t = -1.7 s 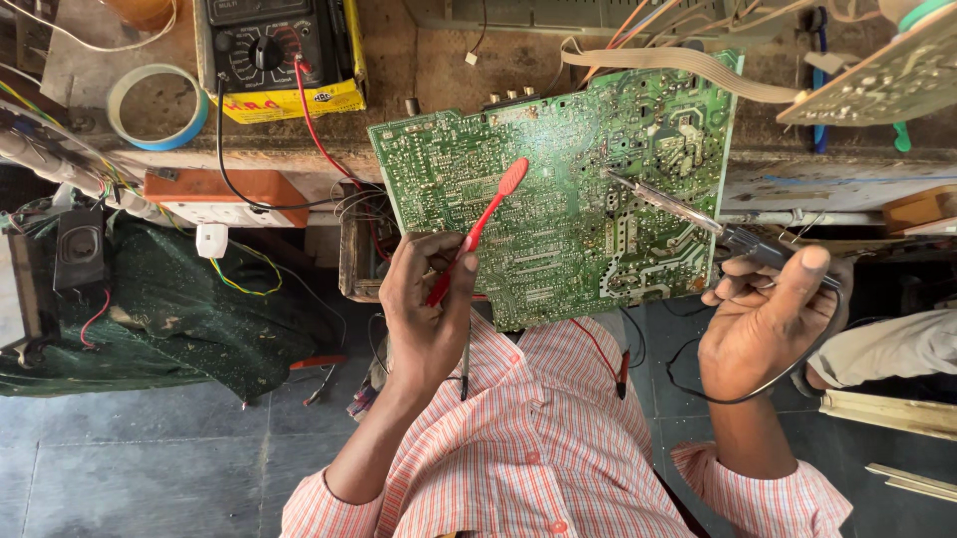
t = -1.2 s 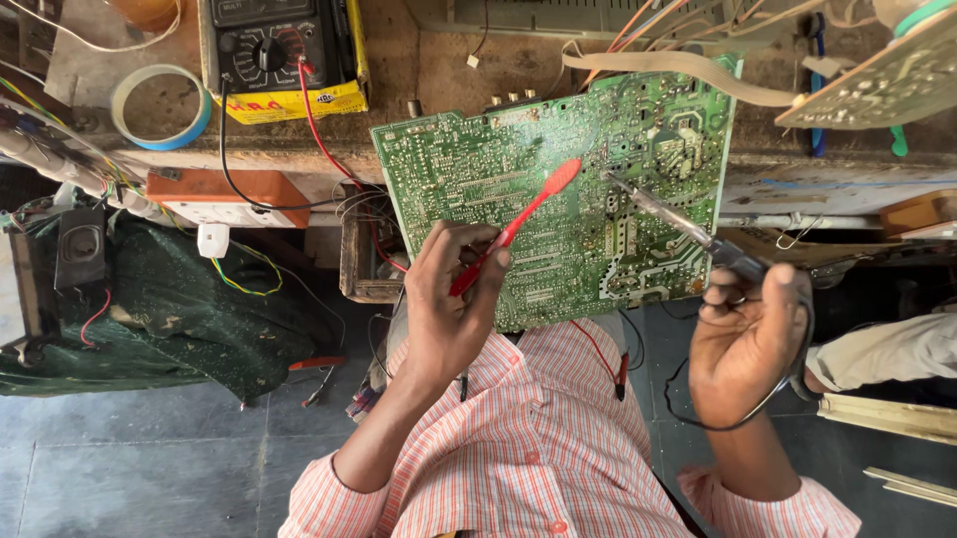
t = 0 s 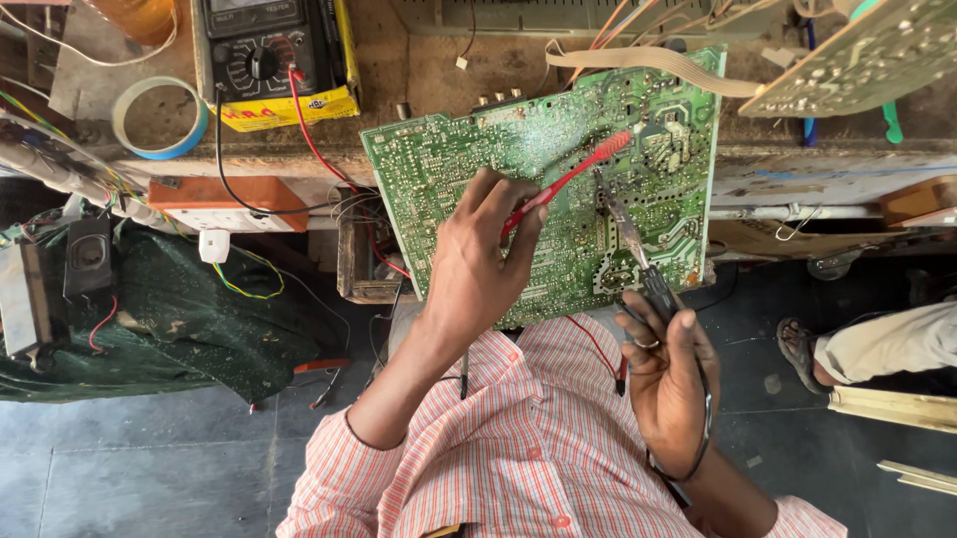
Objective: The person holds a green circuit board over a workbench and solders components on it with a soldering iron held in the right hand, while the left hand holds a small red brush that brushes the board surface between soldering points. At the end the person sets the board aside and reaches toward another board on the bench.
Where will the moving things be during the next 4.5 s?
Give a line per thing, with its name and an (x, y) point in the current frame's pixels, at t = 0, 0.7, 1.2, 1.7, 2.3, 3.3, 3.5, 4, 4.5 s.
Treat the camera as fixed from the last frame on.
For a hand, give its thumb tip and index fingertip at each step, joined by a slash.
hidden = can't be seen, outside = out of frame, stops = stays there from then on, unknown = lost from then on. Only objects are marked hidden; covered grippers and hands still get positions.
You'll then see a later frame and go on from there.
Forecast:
soldering iron with black handle: (648, 269) (659, 268) (753, 255) (678, 250) (674, 253) (818, 215) (848, 203) (938, 154) (926, 134)
red toothbrush: (553, 190) (558, 180) (475, 215) (392, 210) (458, 199) (455, 223) (392, 218) (371, 212) (371, 209)
left hand: (541, 208)/(537, 190) (535, 212)/(533, 203) (450, 241)/(459, 230) (392, 230)/(382, 226) (449, 215)/(440, 202) (451, 245)/(447, 237) (396, 232)/(391, 230) (375, 235)/(374, 232) (372, 232)/(371, 228)
right hand: (691, 315)/(656, 291) (703, 312)/(683, 279) (809, 311)/(803, 276) (712, 290)/(730, 256) (700, 294)/(727, 272) (901, 266)/(879, 250) (899, 236)/(868, 231) outside (951, 144)/(909, 153)

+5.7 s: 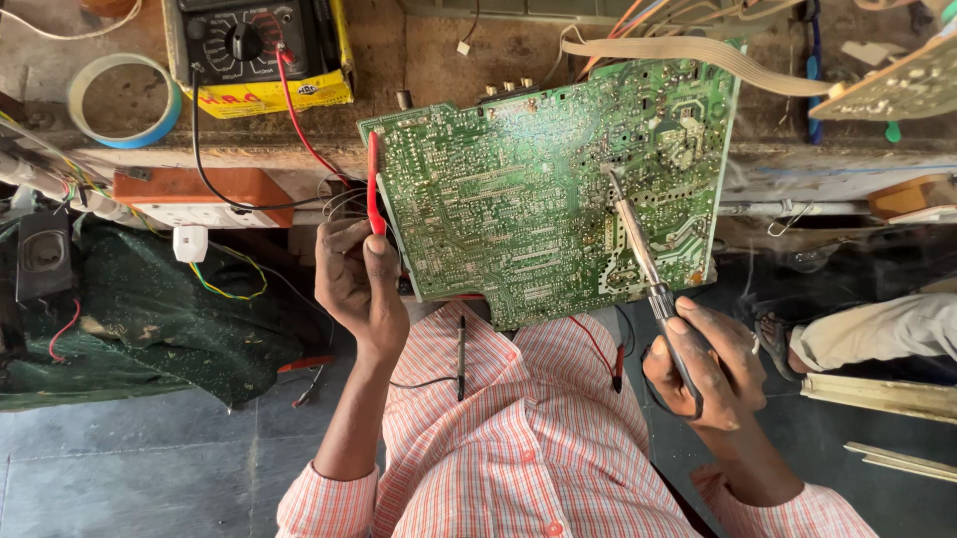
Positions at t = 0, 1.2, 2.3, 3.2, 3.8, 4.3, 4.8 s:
soldering iron with black handle: (658, 290) (661, 280) (651, 284) (686, 280) (695, 270) (687, 267) (757, 275)
red toothbrush: (374, 215) (374, 214) (513, 202) (476, 200) (481, 207) (554, 201) (564, 232)
left hand: (373, 237)/(373, 229) (373, 237)/(369, 227) (498, 225)/(492, 213) (475, 221)/(465, 222) (472, 225)/(460, 227) (539, 220)/(532, 215) (549, 250)/(548, 233)
right hand: (664, 332)/(677, 317) (667, 324)/(688, 309) (657, 328)/(665, 315) (702, 328)/(729, 305) (723, 314)/(750, 281) (716, 310)/(744, 292) (799, 326)/(831, 290)

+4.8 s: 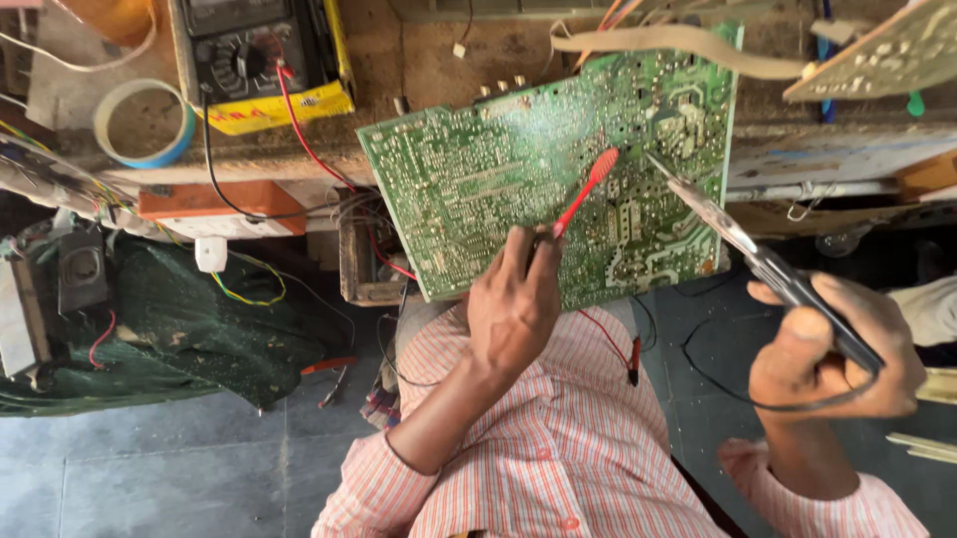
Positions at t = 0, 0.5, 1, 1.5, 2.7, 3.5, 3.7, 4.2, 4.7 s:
soldering iron with black handle: (760, 259) (700, 257) (698, 251) (698, 254) (695, 255) (691, 257) (691, 254) (719, 256) (690, 265)
red toothbrush: (562, 224) (429, 201) (438, 204) (554, 187) (378, 209) (384, 206) stops
left hand: (548, 243)/(546, 226) (438, 226)/(426, 229) (433, 221)/(420, 222) (535, 231)/(530, 225) (376, 232)/(375, 228) (381, 230)/(380, 228) stops
right hand: (803, 310)/(838, 271) (732, 296)/(763, 268) (731, 291)/(760, 266) (731, 294)/(763, 268) (729, 302)/(762, 273) (722, 303)/(752, 275) (723, 296)/(755, 271) (751, 304)/(783, 277) (720, 306)/(746, 278)

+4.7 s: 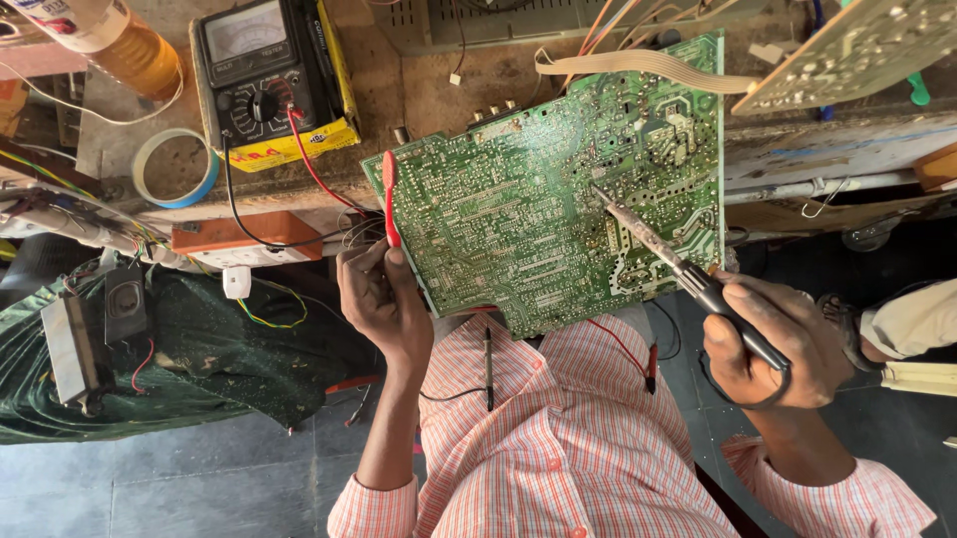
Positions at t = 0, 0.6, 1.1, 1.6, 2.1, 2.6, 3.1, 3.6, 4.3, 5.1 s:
soldering iron with black handle: (685, 272) (689, 270) (693, 269) (689, 267) (704, 264) (688, 265) (731, 257) (662, 285) (625, 289) (628, 285)
red toothbrush: (392, 230) (392, 230) (391, 231) (390, 229) (390, 231) (390, 230) (391, 229) (383, 233) (371, 240) (373, 238)
left hand: (392, 250)/(391, 250) (392, 250)/(392, 249) (391, 250)/(390, 251) (390, 250)/(390, 248) (390, 249)/(389, 249) (389, 248)/(390, 250) (390, 249)/(386, 249) (381, 252)/(380, 250) (370, 259)/(368, 257) (373, 259)/(370, 254)
right hand: (717, 312)/(742, 283) (720, 313)/(745, 284) (729, 315)/(755, 291) (718, 311)/(744, 282) (735, 312)/(763, 286) (719, 310)/(744, 285) (764, 309)/(795, 277) (670, 327)/(675, 318) (634, 327)/(634, 323) (636, 331)/(647, 321)

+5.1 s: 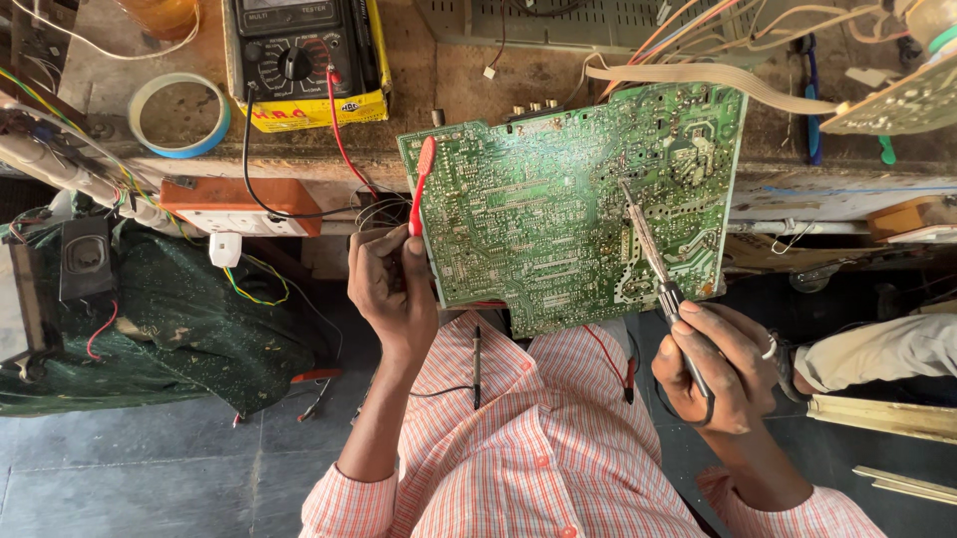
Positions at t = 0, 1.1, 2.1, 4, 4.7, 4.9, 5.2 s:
soldering iron with black handle: (667, 288) (670, 290) (895, 232) hidden hidden hidden hidden
red toothbrush: (414, 217) (420, 217) (426, 206) (636, 264) outside (902, 85) (808, 43)
left hand: (412, 238)/(408, 233) (415, 236)/(412, 233) (421, 232)/(414, 230) (603, 291)/(593, 281) (480, 213)/(464, 204) (434, 201)/(415, 195) (416, 203)/(411, 198)
right hand: (671, 333)/(683, 324) (673, 333)/(683, 323) (846, 261)/(866, 250) (836, 287)/(854, 238) (904, 171)/(905, 159) (824, 121)/(833, 92) (787, 103)/(818, 65)

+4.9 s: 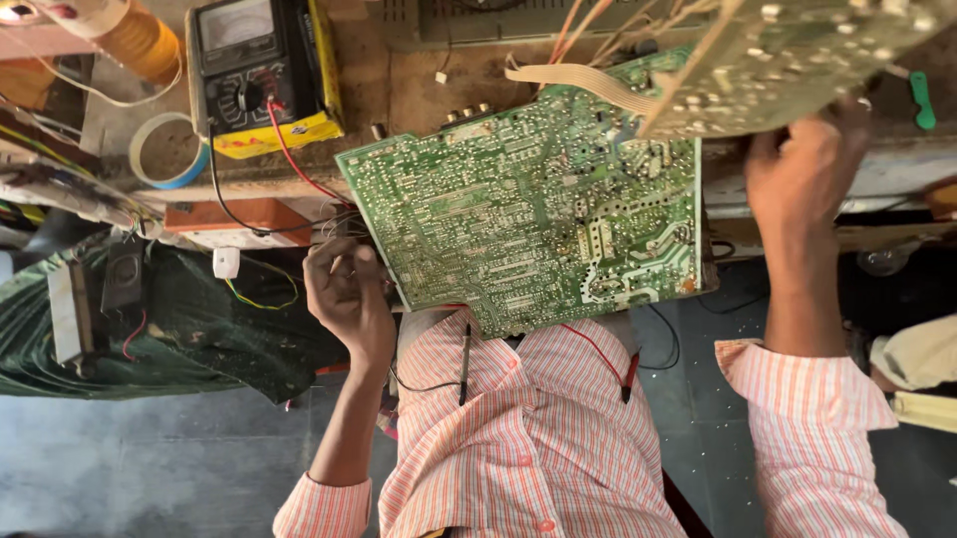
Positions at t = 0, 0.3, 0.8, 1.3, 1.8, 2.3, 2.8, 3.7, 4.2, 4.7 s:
red toothbrush: (807, 109) (722, 67) (722, 67) (722, 67) (722, 67) (722, 67) (722, 67) (722, 67) hidden hidden
large green and tan circuit board: (531, 202) (531, 202) (531, 202) (524, 204) (562, 310) (837, 400) (902, 407) (749, 316) (696, 232) (652, 235)
left hand: (367, 249)/(352, 245) (361, 247)/(359, 242) (363, 251)/(368, 238) (364, 262)/(358, 236) outside outside (667, 373)/(705, 352) (548, 251)/(568, 219) (558, 347)/(613, 332) (621, 407)/(665, 381)
right hand: (779, 130)/(782, 101) (734, 116)/(756, 78) (685, 232)/(696, 208) (644, 244)/(684, 190) (649, 334)/(649, 259) (603, 381)/(577, 322) (689, 366)/(657, 313) (661, 309)/(635, 273) (619, 287)/(592, 259) (599, 310)/(574, 283)

